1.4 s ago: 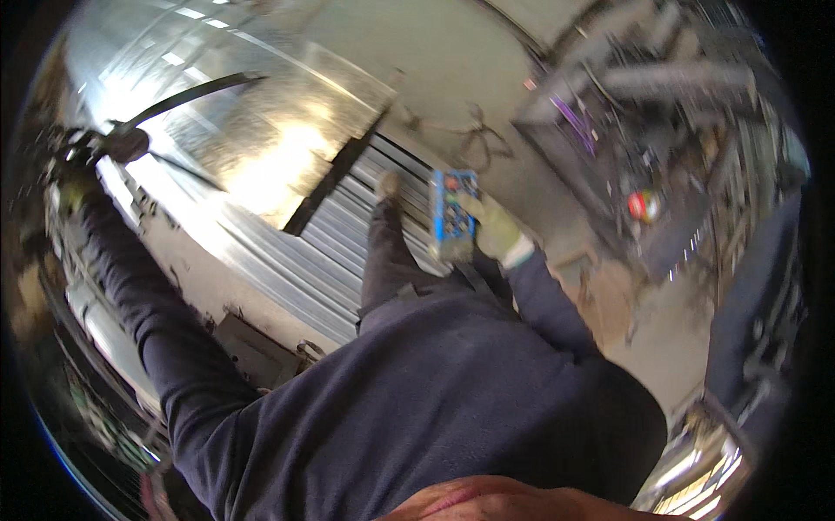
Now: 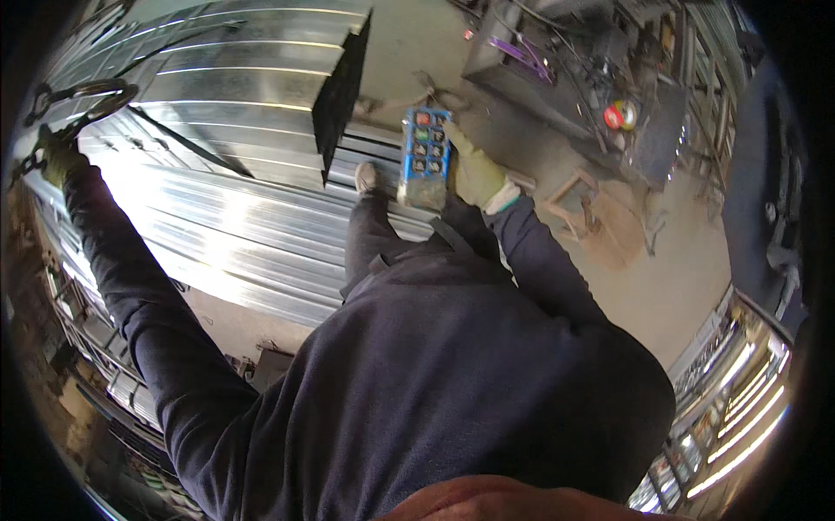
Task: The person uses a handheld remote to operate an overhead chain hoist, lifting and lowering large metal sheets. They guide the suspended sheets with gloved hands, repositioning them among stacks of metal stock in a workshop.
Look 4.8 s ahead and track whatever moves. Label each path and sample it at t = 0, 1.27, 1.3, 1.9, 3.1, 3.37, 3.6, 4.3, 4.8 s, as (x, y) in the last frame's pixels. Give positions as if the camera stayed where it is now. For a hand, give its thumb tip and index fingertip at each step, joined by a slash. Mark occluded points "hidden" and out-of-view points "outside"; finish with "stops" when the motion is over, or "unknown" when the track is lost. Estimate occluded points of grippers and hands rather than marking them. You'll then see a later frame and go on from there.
blue hoist remote control: (425, 158) (414, 156) (412, 155) (370, 132) (437, 4) (441, 14) (453, 9) (450, 2) outside
long strapped bundle of galvanized metal: (209, 91) (151, 91) (149, 91) (164, 67) outside outside outside outside outside
black hoist chains with hooks: (59, 115) (82, 53) (83, 55) (86, 49) outside hidden outside hidden hidden
black lifting strap: (183, 141) (199, 96) (200, 97) (206, 92) (222, 17) outside outside outside outside
left hand: (50, 126)/(58, 131) (95, 40)/(85, 62) (93, 41)/(84, 63) (105, 36)/(88, 59) outside outside outside unknown
right hand: (440, 141)/(426, 127) (417, 162)/(411, 136) (413, 159)/(407, 134) (366, 134)/(362, 113) outside outside/(435, 0) outside outside outside

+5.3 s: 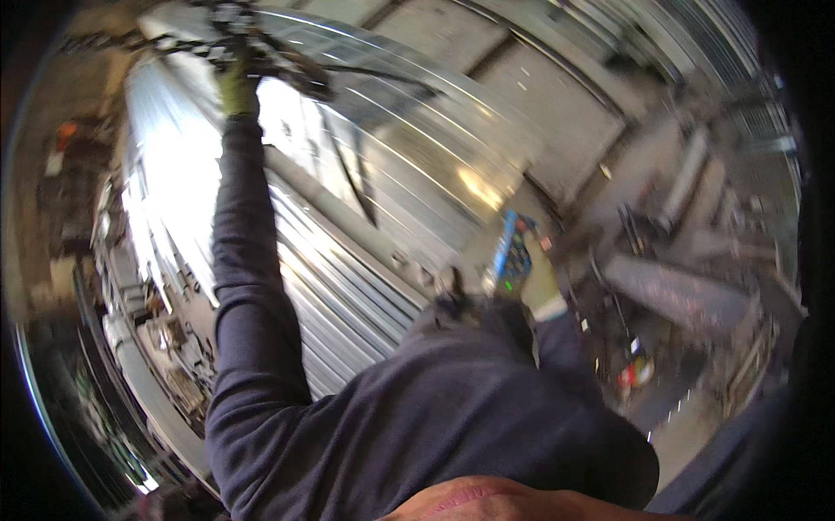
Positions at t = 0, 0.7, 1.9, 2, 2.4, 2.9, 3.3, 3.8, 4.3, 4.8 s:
blue hoist remote control: (510, 255) (509, 254) (515, 282) (514, 281) (513, 273) (509, 266) (508, 275) (515, 282) (511, 288) (510, 288)
long strapped bundle of galvanized metal: (313, 117) (309, 131) (328, 137) (329, 138) (326, 129) (341, 129) (314, 123) (326, 89) (328, 74) (309, 73)
black hoist chains with hooks: (228, 39) (255, 55) (285, 107) (287, 108) (310, 88) (322, 121) (332, 83) (339, 37) (330, 15) (311, 11)
black lifting strap: (347, 169) (346, 168) (362, 191) (362, 195) (369, 192) (367, 188) (371, 169) (388, 123) (378, 105) (371, 108)
left hand: (250, 56)/(234, 38) (276, 64)/(262, 69) (329, 122)/(316, 124) (331, 124)/(315, 126) (364, 109)/(350, 105) (336, 146)/(327, 141) (353, 116)/(344, 111) (359, 52)/(352, 52) (339, 29)/(333, 26) (329, 20)/(324, 18)
right hand: (529, 234)/(512, 231) (532, 233)/(510, 229) (537, 260)/(518, 257) (533, 260)/(515, 257) (533, 250)/(513, 249) (527, 245)/(508, 245) (536, 242)/(505, 247) (545, 254)/(519, 256) (537, 259)/(512, 262) (536, 257)/(509, 259)

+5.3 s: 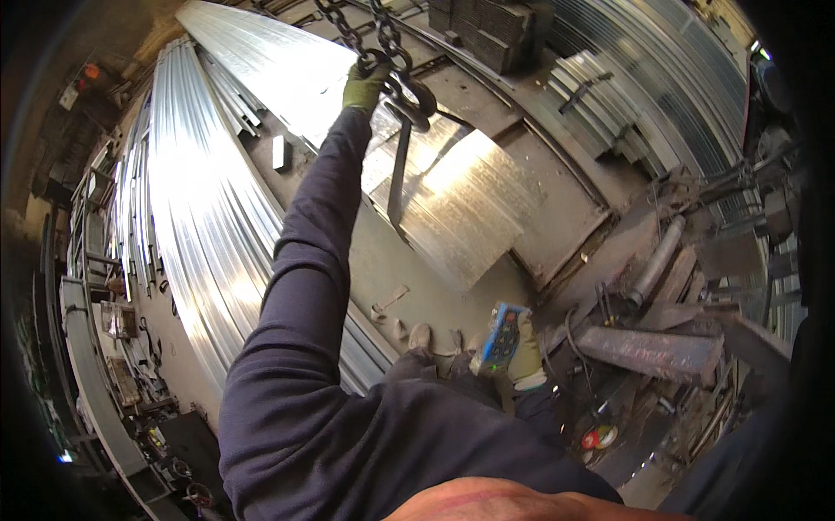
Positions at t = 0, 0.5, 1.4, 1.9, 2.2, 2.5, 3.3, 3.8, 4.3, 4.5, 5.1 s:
blue hoist remote control: (498, 340) (493, 344) (514, 317) (564, 217) (575, 196) (576, 186) (565, 142) (587, 134) (604, 125) (602, 135) (642, 134)
long strapped bundle of galvanized metal: (365, 124) (372, 144) (353, 114) (333, 92) (342, 81) (361, 53) (433, 25) (434, 19) (433, 36) (445, 44) (377, 43)
black hoist chains with hooks: (380, 55) (369, 53) outside outside outside outside outside outside outside outside outside
black lifting strap: (399, 172) (395, 177) (391, 125) (403, 71) (410, 57) (417, 50) (411, 18) (425, 4) (425, 8) (426, 9) (481, 35)
left hand: (388, 63)/(380, 59) (367, 61)/(364, 57) (406, 122)/(394, 113) (422, 63)/(406, 54) (428, 46)/(410, 42) (441, 35)/(424, 36) (439, 9)/(431, 6) outside outside outside outside
right hand: (528, 314)/(505, 313) (519, 318)/(495, 320) (568, 286)/(530, 273) (627, 193)/(592, 164) (631, 167)/(598, 152) (636, 157)/(598, 141) (605, 117)/(582, 111) (619, 105)/(596, 100) (605, 113)/(619, 92) (604, 117)/(618, 105) (656, 119)/(646, 114)

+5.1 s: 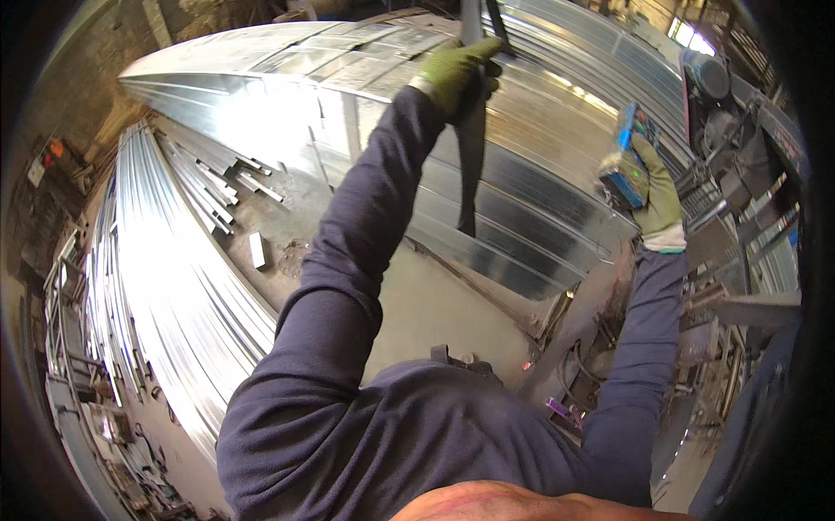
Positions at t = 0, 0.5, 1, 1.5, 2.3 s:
blue hoist remote control: (629, 158) (625, 152) (625, 146) (616, 139) (612, 133)
long strapped bundle of galvanized metal: (372, 117) (385, 94) (409, 87) (411, 79) (428, 79)
black hoist chains with hooks: outside outside (521, 3) outside (526, 2)
black lifting strap: (472, 98) (500, 89) (518, 88) (518, 79) (522, 77)
left hand: (499, 44)/(492, 49) (524, 51)/(517, 54) (538, 55)/(529, 61) (535, 59)/(530, 62) (539, 54)/(533, 56)
right hand: (639, 141)/(627, 139) (634, 138)/(626, 135) (631, 133)/(626, 131) (622, 128)/(618, 126) (623, 126)/(615, 121)

